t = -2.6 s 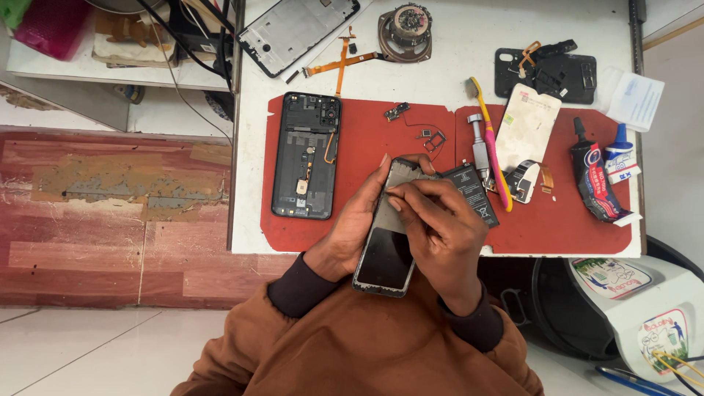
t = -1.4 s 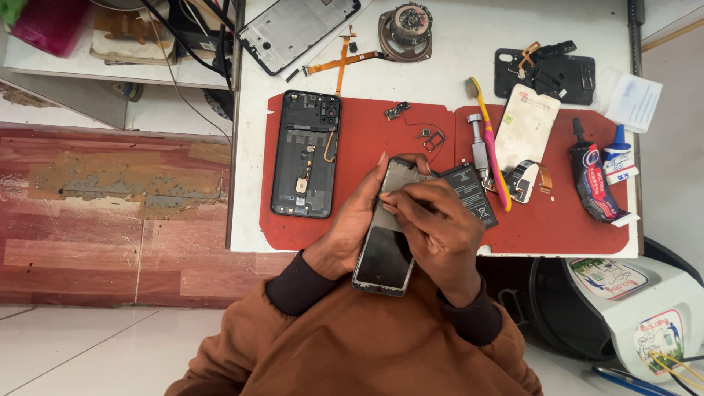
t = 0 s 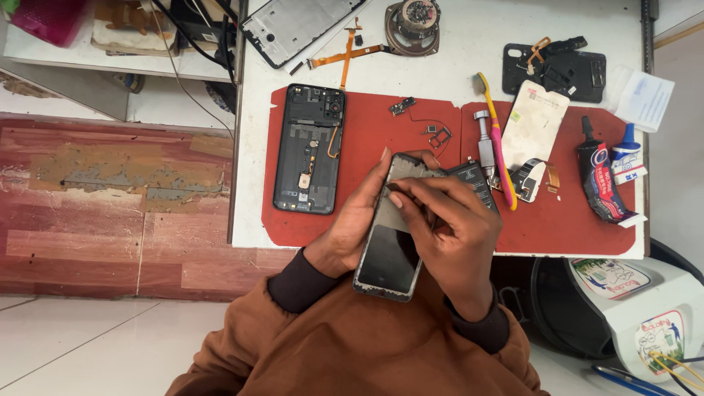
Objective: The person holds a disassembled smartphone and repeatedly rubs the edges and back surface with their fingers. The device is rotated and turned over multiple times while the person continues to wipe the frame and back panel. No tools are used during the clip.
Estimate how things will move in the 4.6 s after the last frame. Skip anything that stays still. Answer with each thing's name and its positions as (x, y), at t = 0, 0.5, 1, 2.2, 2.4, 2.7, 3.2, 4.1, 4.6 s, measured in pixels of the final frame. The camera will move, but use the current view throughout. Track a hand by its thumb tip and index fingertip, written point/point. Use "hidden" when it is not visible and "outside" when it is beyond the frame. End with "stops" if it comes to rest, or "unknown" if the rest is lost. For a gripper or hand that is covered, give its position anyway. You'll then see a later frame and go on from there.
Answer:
left hand: (383, 147)/(431, 165) (383, 148)/(430, 167) (378, 148)/(419, 172) (379, 146)/(417, 170) (379, 149)/(417, 172) (378, 146)/(415, 170) (380, 148)/(419, 168) (380, 150)/(416, 171) (384, 153)/(418, 178)
right hand: (398, 196)/(403, 181) (395, 196)/(401, 179) (383, 213)/(385, 199) (387, 207)/(392, 191) (387, 203)/(392, 190) (382, 210)/(386, 195) (387, 205)/(392, 192) (384, 202)/(393, 188) (383, 220)/(384, 208)

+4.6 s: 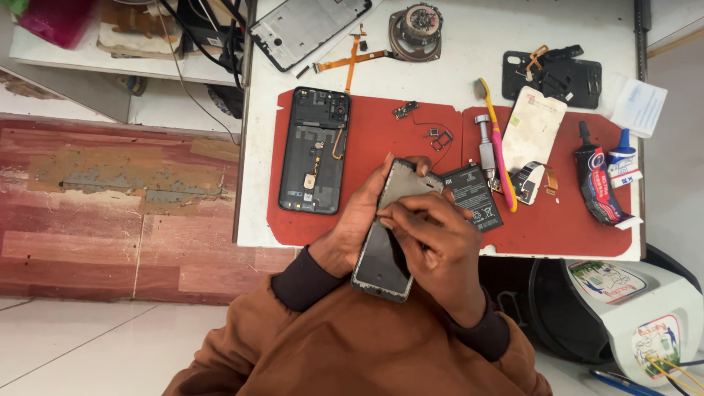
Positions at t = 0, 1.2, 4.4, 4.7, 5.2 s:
grey and black smartphone frame: (396, 229) (394, 229) (384, 206) (390, 210) (388, 199)
left hand: (388, 153)/(422, 178) (376, 143)/(417, 172) (343, 140)/(393, 128) (352, 149)/(405, 119) (359, 141)/(408, 115)
right hand: (387, 219)/(388, 207) (384, 218)/(388, 200) outside (543, 189)/(543, 183) (383, 201)/(388, 184)

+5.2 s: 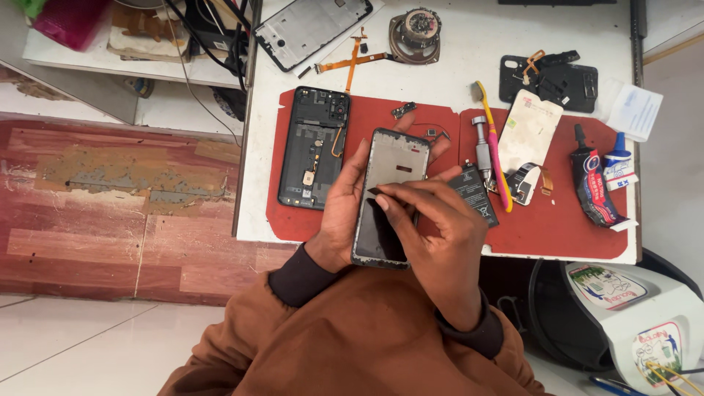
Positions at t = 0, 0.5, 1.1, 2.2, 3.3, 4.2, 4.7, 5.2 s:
left hand: (361, 140)/(410, 116) (363, 139)/(416, 116) (363, 143)/(416, 129) (364, 143)/(408, 140) (372, 142)/(415, 143) stops
right hand: (384, 199)/(390, 182) (381, 203)/(384, 186) (377, 203)/(380, 189) (374, 208)/(375, 195) (382, 214)/(380, 200) (386, 211)/(386, 199) stops

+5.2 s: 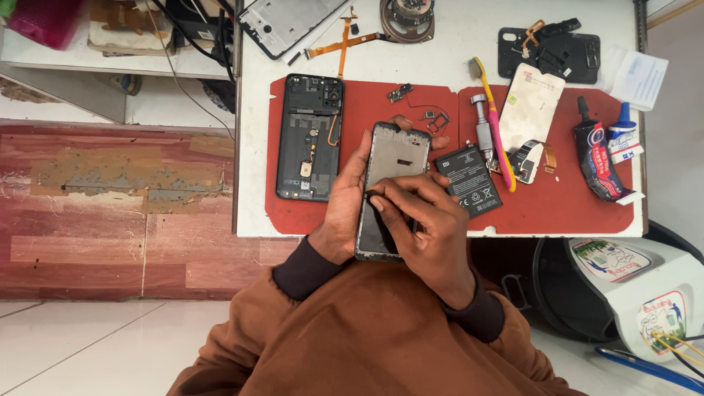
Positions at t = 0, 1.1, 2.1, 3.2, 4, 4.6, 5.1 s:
left hand: (365, 130)/(407, 124) (353, 127)/(397, 124) (353, 129)/(395, 125) (356, 130)/(403, 125) (355, 127)/(395, 128) (357, 128)/(395, 129) (355, 125)/(392, 133)
right hand: (376, 200)/(378, 186) (368, 210)/(368, 198) (369, 205)/(369, 192) (369, 205)/(370, 191) (368, 209)/(366, 196) (372, 208)/(371, 196) (368, 217)/(366, 204)

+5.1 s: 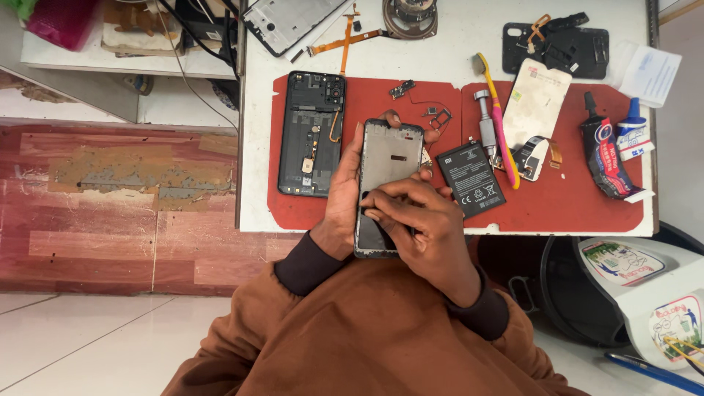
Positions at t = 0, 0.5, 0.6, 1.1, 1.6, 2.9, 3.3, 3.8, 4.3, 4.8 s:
grey and black smartphone frame: (388, 189) (391, 187) (391, 187) (390, 186) (389, 187) (367, 249) (364, 257) (367, 246) (388, 205) (388, 200)
left hand: (358, 121)/(395, 128) (358, 124)/(400, 118) (359, 122)/(401, 118) (357, 121)/(400, 115) (358, 122)/(398, 118) (334, 188)/(369, 188) (333, 192)/(370, 196) (335, 181)/(372, 183) (349, 133)/(406, 128) (351, 122)/(407, 121)
right hand: (371, 214)/(369, 200) (376, 203)/(376, 191) (375, 204)/(376, 191) (373, 206)/(373, 194) (373, 205)/(373, 193) (354, 270)/(352, 255) (351, 282)/(347, 266) (353, 263)/(352, 247) (371, 233)/(371, 217) (369, 231)/(367, 213)

